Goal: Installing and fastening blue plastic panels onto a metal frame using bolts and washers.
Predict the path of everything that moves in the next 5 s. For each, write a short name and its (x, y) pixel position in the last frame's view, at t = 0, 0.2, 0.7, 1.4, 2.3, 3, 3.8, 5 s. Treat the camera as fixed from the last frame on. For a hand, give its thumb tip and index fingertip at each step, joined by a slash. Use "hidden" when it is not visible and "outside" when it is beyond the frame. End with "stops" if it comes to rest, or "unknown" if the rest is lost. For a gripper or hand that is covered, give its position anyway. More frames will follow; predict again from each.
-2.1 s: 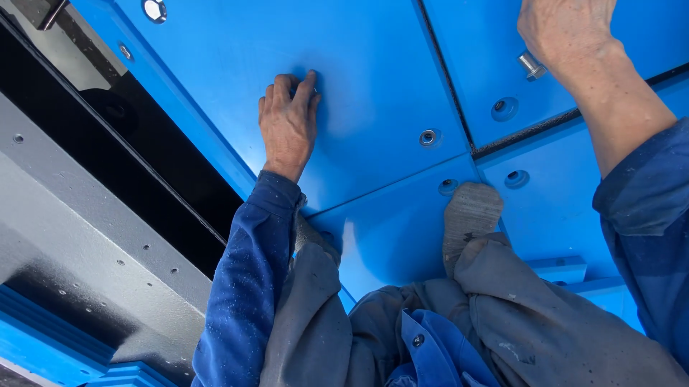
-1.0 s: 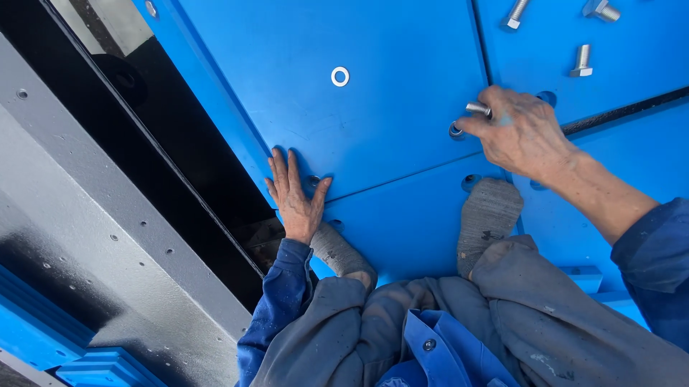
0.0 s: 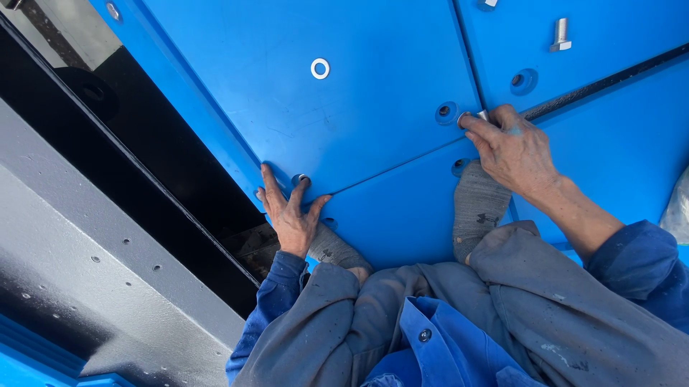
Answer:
silver hex bolt: (482, 115) (487, 111) (475, 111) hidden (464, 102) (463, 114) (450, 103) (447, 107)
flat metal washer: (464, 119) (468, 119) (463, 120) hidden (457, 105) (452, 117) (446, 108) hidden
left hand: (329, 199)/(305, 183) (331, 198)/(312, 186) (328, 199)/(288, 184) (326, 203)/(290, 180) (321, 200)/(301, 183) (310, 198)/(292, 190) stops
right hand: (469, 136)/(463, 123) (471, 133)/(466, 123) (464, 132)/(463, 126) (466, 110)/(468, 113) (473, 127)/(467, 117) (454, 133)/(451, 124) (457, 120)/(451, 110) (443, 121)/(453, 109)

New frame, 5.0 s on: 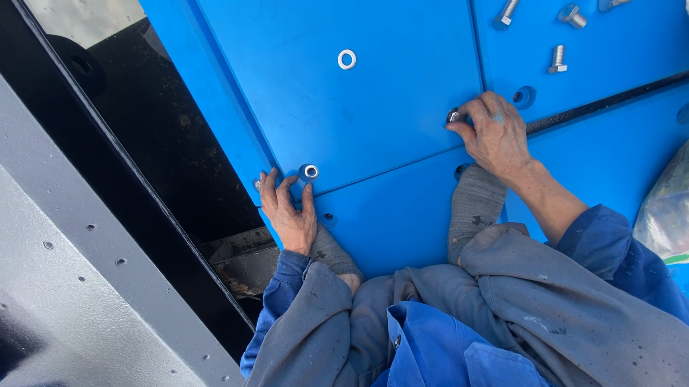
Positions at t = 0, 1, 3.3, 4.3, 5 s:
silver hex bolt: (507, 12) (507, 12) (488, 109) (305, 183) (288, 188)
flat metal washer: (310, 171) (310, 171) (305, 179) (300, 180) hidden
left hand: (311, 187)/(295, 179) (312, 187)/(297, 180) (313, 190)/(306, 181) (298, 193)/(281, 179) (319, 203)/(283, 180)
right hand: (453, 127)/(462, 117) (457, 127)/(463, 116) (503, 121)/(502, 110) (322, 186)/(319, 175) (306, 189)/(300, 183)

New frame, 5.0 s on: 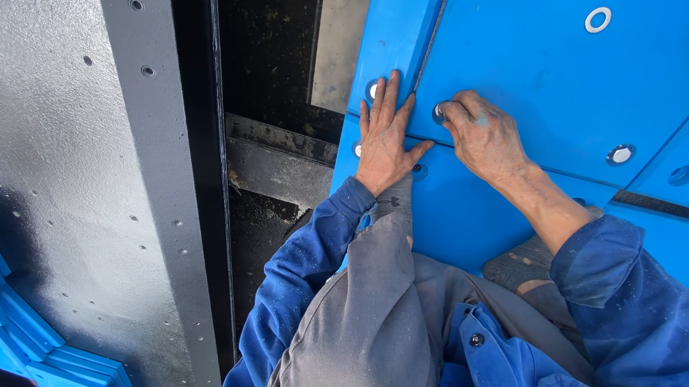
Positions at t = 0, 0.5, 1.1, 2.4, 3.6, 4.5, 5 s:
left hand: (433, 146)/(414, 97) (433, 147)/(417, 97) (434, 146)/(415, 98) (429, 150)/(415, 96) (429, 143)/(416, 89) (420, 142)/(417, 86) (412, 136)/(415, 85)
right hand: (445, 124)/(444, 113) (453, 126)/(444, 117) (443, 122)/(444, 114) (449, 132)/(442, 116) (434, 119)/(454, 112) (477, 160)/(490, 105) (478, 162)/(492, 107)

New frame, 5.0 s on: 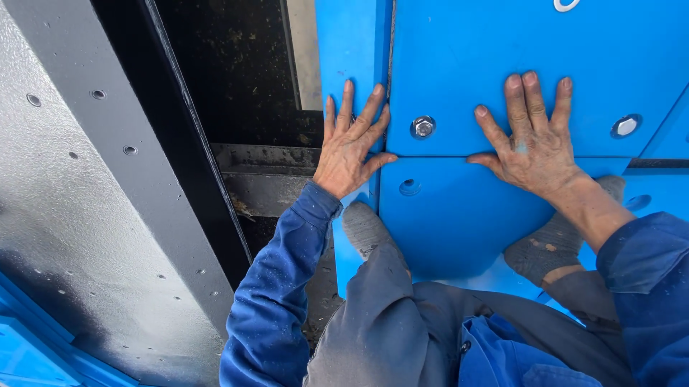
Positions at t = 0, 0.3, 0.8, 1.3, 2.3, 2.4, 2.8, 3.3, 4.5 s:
right hand: (474, 168)/(475, 116) (448, 157)/(446, 119) (426, 137)/(420, 130) (434, 145)/(432, 133) (431, 135)/(435, 131) (429, 136)/(435, 132) (429, 136)/(428, 124) (418, 132)/(438, 133) (421, 135)/(431, 126)

